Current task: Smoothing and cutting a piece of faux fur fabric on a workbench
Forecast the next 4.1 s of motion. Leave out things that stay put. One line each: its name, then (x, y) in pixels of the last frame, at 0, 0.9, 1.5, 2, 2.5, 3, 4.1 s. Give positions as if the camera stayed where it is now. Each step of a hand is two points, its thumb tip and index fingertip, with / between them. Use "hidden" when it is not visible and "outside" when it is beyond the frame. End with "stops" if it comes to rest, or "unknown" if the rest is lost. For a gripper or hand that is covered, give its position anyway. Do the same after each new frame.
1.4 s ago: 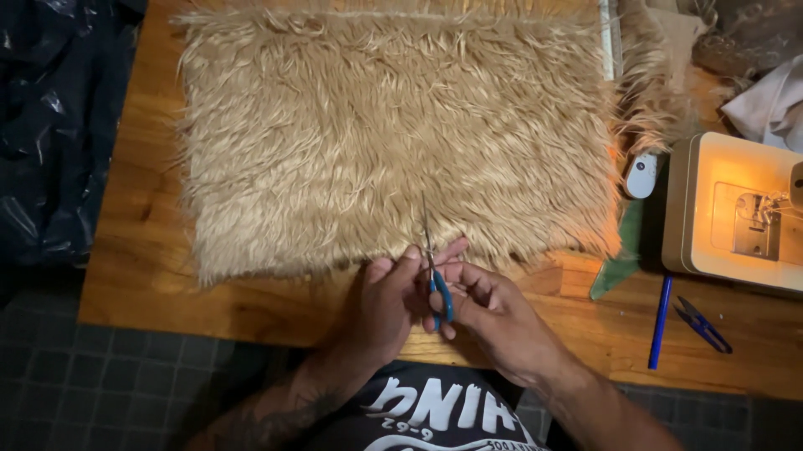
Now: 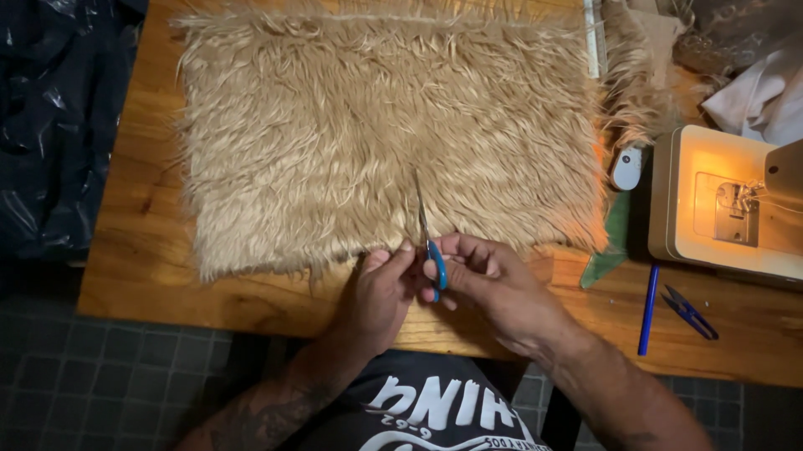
blue-handled scissors: (429, 246) (428, 224) (426, 214) (425, 200) (422, 186) (422, 177) (420, 156)
left hand: (417, 243)/(437, 258) (424, 246)/(433, 256) (420, 244)/(428, 250) (421, 254)/(422, 252) (418, 256)/(431, 248) (412, 261)/(427, 253) (410, 254)/(392, 276)
right hand: (425, 264)/(421, 263) (424, 242)/(420, 246) (420, 229)/(421, 236) (421, 211)/(421, 223) (416, 198)/(417, 212) (419, 192)/(422, 198) (415, 171)/(417, 175)

